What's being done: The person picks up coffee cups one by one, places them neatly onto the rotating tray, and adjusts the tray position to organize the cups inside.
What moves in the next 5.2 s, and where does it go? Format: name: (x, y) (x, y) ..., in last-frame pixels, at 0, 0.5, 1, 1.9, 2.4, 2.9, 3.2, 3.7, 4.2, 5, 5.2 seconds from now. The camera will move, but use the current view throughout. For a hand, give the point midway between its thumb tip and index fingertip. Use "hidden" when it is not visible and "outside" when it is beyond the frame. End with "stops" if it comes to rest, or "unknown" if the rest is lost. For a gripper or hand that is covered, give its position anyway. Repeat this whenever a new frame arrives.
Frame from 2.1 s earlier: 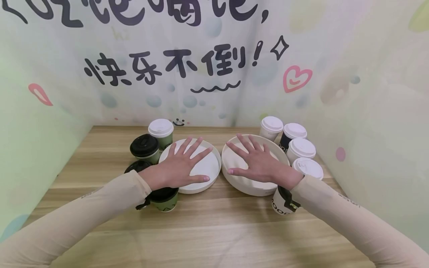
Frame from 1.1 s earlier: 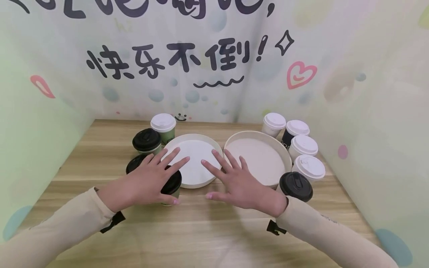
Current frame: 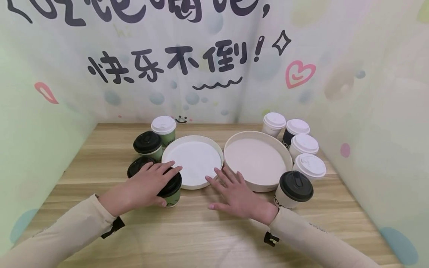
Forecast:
green coffee cup with black lid: (168, 190) (168, 190) (170, 189) (183, 177) (191, 163) (194, 161) (196, 164) stops
left hand: (174, 185) (172, 183) (173, 183) (186, 172) (195, 159) (198, 158) (200, 161) (201, 161) (202, 160) (201, 194) (200, 202)

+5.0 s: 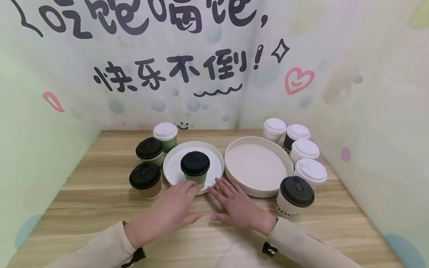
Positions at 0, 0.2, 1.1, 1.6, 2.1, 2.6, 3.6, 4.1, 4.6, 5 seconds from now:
green coffee cup with black lid: (196, 169) (196, 169) (193, 170) (190, 169) (185, 169) (181, 167) (177, 164) (175, 161) (174, 158) (175, 156)
left hand: (201, 199) (200, 206) (203, 207) (197, 208) (198, 208) (203, 209) (195, 207) (200, 207) (191, 206) (187, 204)

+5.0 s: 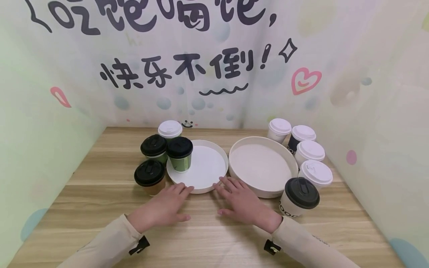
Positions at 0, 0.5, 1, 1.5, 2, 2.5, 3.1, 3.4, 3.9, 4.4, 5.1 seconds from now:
brown coffee cup with black lid: (151, 178) (151, 178) (151, 178) (152, 178) (152, 178) (153, 178) (156, 178) (163, 175) (175, 170) (186, 167) (190, 169)
left hand: (191, 202) (186, 200) (184, 188) (162, 171) (160, 172) (159, 171) (162, 169) (168, 166) (180, 161) (190, 160) (195, 162)

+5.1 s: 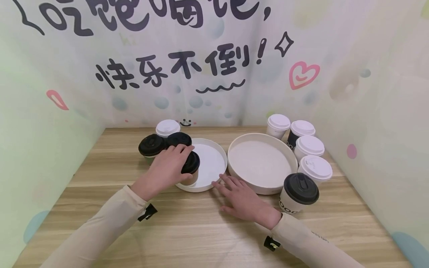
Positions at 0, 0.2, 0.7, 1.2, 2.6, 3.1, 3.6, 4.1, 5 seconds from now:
brown coffee cup with black lid: (187, 168) (187, 169) (188, 169) (187, 170) (185, 168) (185, 168) (183, 168) (179, 166) (176, 163)
left hand: (192, 161) (192, 162) (193, 164) (192, 165) (205, 176) (211, 201) (209, 200) (201, 200) (201, 200)

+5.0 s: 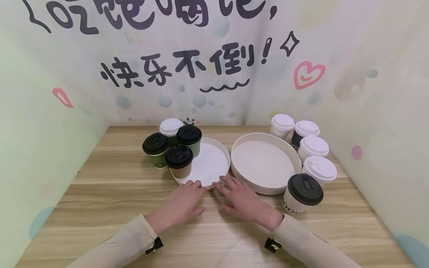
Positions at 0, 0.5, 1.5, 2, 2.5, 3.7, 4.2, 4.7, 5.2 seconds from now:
green coffee cup with black lid: (190, 141) (192, 140) (197, 139) (201, 139) (202, 139) (209, 141) (211, 142) (213, 143) (214, 145)
brown coffee cup with black lid: (180, 162) (179, 160) (180, 157) (180, 156) (180, 156) (179, 152) (180, 149) (181, 148) (182, 145)
left hand: (204, 200) (198, 200) (202, 200) (193, 196) (197, 196) (192, 195) (186, 191) (182, 187) (180, 185)

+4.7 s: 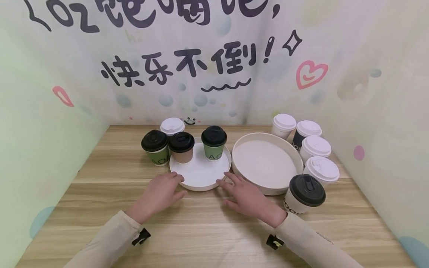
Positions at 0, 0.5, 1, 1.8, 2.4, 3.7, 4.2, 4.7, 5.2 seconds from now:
green coffee cup with black lid: (156, 147) (156, 147) (156, 147) (156, 148) (157, 148) (157, 150) (166, 153) (180, 157) (186, 162)
left hand: (183, 187) (181, 185) (178, 176) (160, 137) (159, 138) (160, 140) (169, 143) (183, 149) (189, 153)

